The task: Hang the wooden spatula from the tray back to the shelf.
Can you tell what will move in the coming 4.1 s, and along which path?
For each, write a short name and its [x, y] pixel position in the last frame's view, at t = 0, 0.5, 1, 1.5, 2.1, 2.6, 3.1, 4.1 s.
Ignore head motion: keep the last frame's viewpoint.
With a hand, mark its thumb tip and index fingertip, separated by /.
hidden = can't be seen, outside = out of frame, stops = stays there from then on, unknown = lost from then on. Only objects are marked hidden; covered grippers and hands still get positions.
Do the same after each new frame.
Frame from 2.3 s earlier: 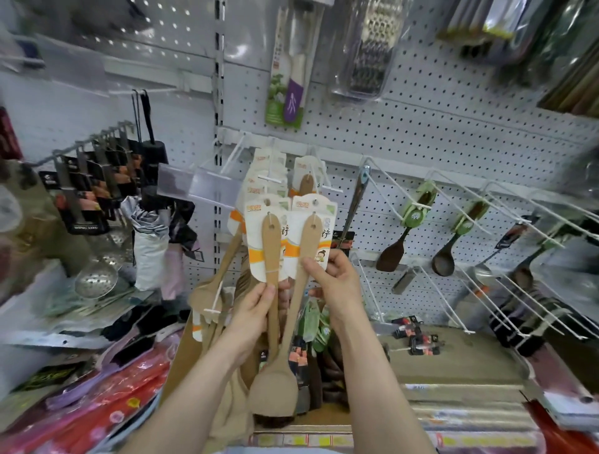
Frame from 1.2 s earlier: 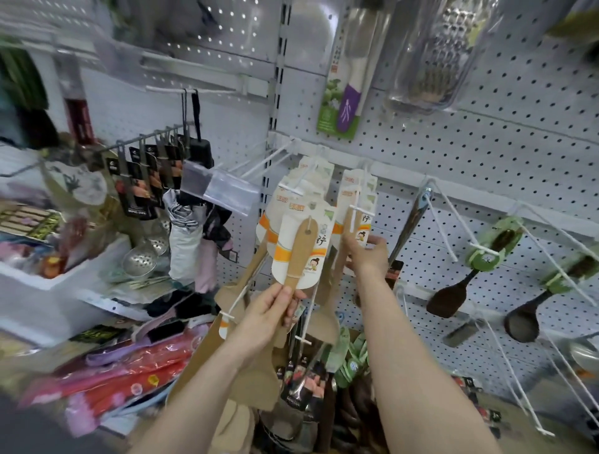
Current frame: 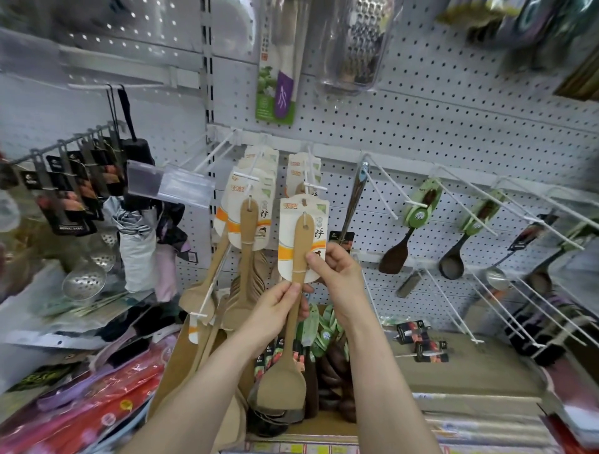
wooden spatula with card label: [294, 304] [292, 300] [298, 248] [291, 253] stops
left hand: [297, 285]/[311, 292] [295, 283]/[310, 285] [301, 260]/[296, 239] [278, 279]/[283, 255] [200, 362]/[212, 346] [167, 394]/[175, 376] [188, 382]/[193, 368] [209, 375]/[204, 364]
right hand: [308, 255]/[309, 253] [309, 253]/[309, 250] [307, 219]/[310, 218] [294, 263]/[302, 253] [278, 340]/[276, 329] [237, 390]/[234, 381] [228, 370]/[227, 372] [208, 375]/[207, 367]

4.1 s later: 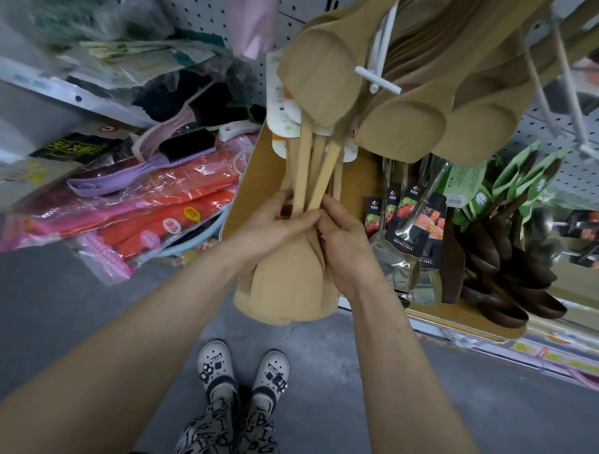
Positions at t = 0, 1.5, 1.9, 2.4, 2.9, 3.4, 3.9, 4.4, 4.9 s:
wooden spatula with card label: hidden [260, 242] [183, 265] outside [71, 360] hidden hidden hidden outside
wooden spatula with card label: [314, 206] [237, 230] [156, 248] outside hidden hidden hidden hidden hidden
wooden spatula with card label: [299, 206] [205, 252] [113, 282] outside hidden hidden hidden hidden hidden
bunch of wooden spatulas with card labels: [301, 215] [231, 243] [158, 263] [10, 321] hidden hidden hidden hidden outside
left hand: [320, 216]/[306, 195] [251, 281]/[250, 249] [137, 265]/[193, 254] outside unknown
right hand: [312, 212]/[308, 199] [258, 280]/[256, 260] [145, 334]/[159, 281] outside unknown

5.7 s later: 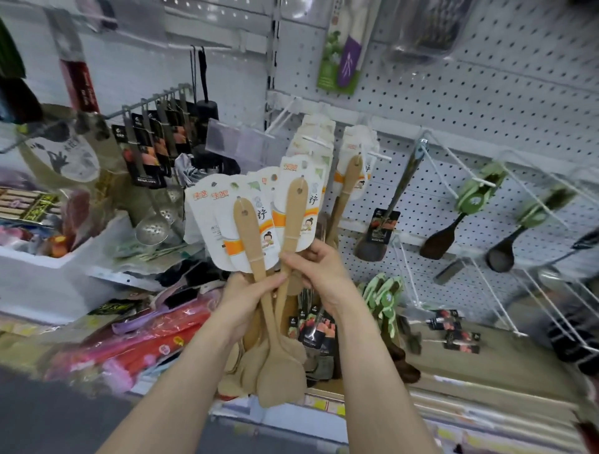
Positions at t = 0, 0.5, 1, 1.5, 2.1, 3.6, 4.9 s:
wooden spatula with card label: [285, 276] [308, 304] [341, 289] [337, 287] [344, 266] [335, 213] [335, 213]
wooden spatula with card label: [265, 295] [252, 312] [238, 302] [232, 291] [245, 273] [262, 316] [348, 284]
bunch of wooden spatulas with card labels: [264, 288] [249, 303] [236, 294] [232, 289] [249, 272] [257, 310] [269, 279]
left hand: [285, 277]/[284, 258] [274, 290]/[276, 274] [253, 263]/[254, 268] [248, 261]/[249, 263] [274, 250]/[267, 259] [292, 293]/[292, 264] [292, 251]/[297, 256]
right hand: [282, 256]/[285, 244] [332, 261]/[328, 262] [377, 245]/[374, 246] [345, 242]/[347, 245] [348, 231]/[352, 232] [258, 265]/[278, 250] [366, 233]/[363, 237]

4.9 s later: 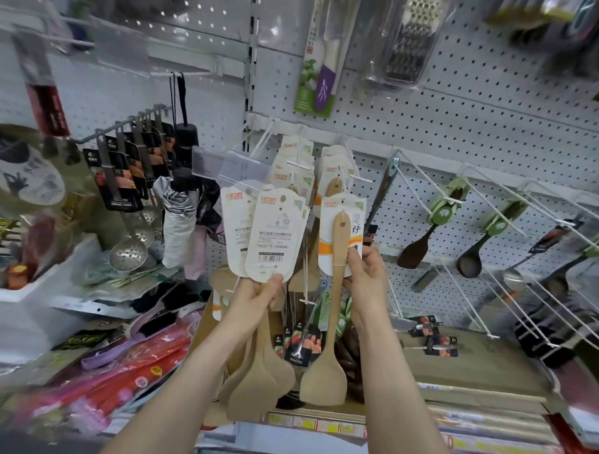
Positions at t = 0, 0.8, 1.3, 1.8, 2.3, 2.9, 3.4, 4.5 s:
wooden spatula with card label: [335, 301] [321, 242] [321, 242] [321, 242] hidden hidden hidden hidden
wooden spatula with card label: [265, 300] [260, 290] [270, 316] [275, 349] [292, 331] [328, 295] [344, 287] [332, 227]
bunch of wooden spatulas with card labels: [256, 301] [243, 298] [254, 315] [264, 329] [261, 312] [248, 307] [253, 300] [257, 296]
left hand: [278, 272]/[284, 276] [266, 275]/[259, 287] [274, 289]/[275, 275] [291, 311]/[283, 271] [296, 283]/[284, 255] [260, 270]/[273, 276] [266, 266]/[276, 271] [266, 272]/[278, 284]
right hand: [349, 250]/[346, 253] [337, 221]/[348, 223] [249, 269]/[284, 250] [286, 267]/[291, 257] [325, 250]/[315, 255] [348, 235]/[338, 235] [348, 239]/[339, 240] [330, 229]/[331, 237]

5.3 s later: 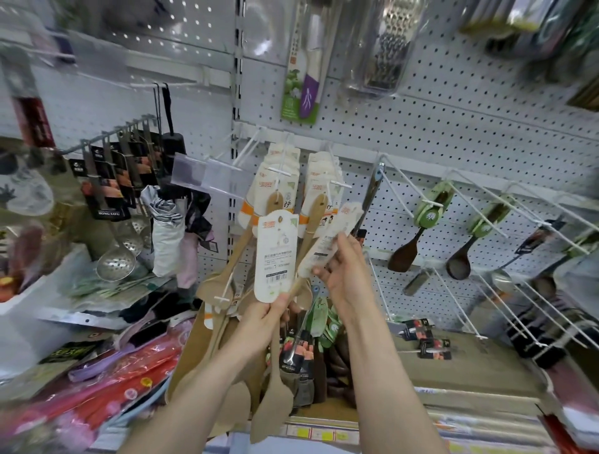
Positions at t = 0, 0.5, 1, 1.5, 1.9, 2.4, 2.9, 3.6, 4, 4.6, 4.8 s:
wooden spatula with card label: [285, 304] [283, 302] [296, 300] [318, 263] [320, 248] hidden hidden hidden hidden hidden hidden
bunch of wooden spatulas with card labels: [275, 323] [269, 312] [252, 321] [257, 307] [279, 309] [307, 304] [314, 302] [315, 265] stops
left hand: [286, 293]/[299, 309] [278, 292]/[288, 281] [268, 284]/[283, 290] [272, 278]/[278, 278] [292, 282]/[297, 283] [313, 299]/[319, 277] [323, 288]/[323, 275] [273, 297]/[278, 280] [214, 331]/[220, 315] [183, 382]/[188, 363] [190, 376]/[194, 357]
right hand: [336, 232]/[330, 234] [317, 244]/[331, 228] [319, 231]/[324, 221] [321, 211]/[339, 215] [327, 234]/[320, 238] [310, 245]/[317, 236] [331, 228]/[336, 224] [320, 262]/[332, 259] [288, 318]/[290, 316] [238, 372]/[238, 364] [238, 372]/[241, 361]

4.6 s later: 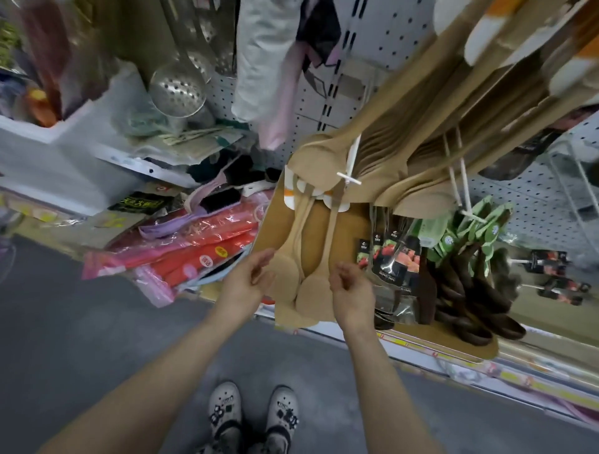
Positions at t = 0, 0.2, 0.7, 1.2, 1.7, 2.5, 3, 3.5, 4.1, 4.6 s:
bunch of wooden spatulas with card labels: [291, 243] [291, 243] [293, 245] [278, 254] [285, 257] [259, 320] [246, 354] [265, 227] outside outside
wooden spatula with card label: [327, 251] [327, 251] [326, 251] [299, 255] [291, 253] [259, 312] [256, 334] [287, 193] outside outside
left hand: [269, 272]/[274, 251] [274, 264]/[277, 242] [300, 244]/[293, 244] [278, 256]/[283, 252] [283, 264]/[289, 257] [253, 302]/[269, 309] [261, 328]/[271, 275] [267, 197]/[311, 124] outside/[453, 10] outside
right hand: [334, 274]/[333, 264] [328, 270]/[331, 257] [323, 255]/[331, 242] [296, 261]/[296, 248] [285, 258]/[283, 260] [258, 326]/[257, 327] [226, 332]/[236, 318] unknown

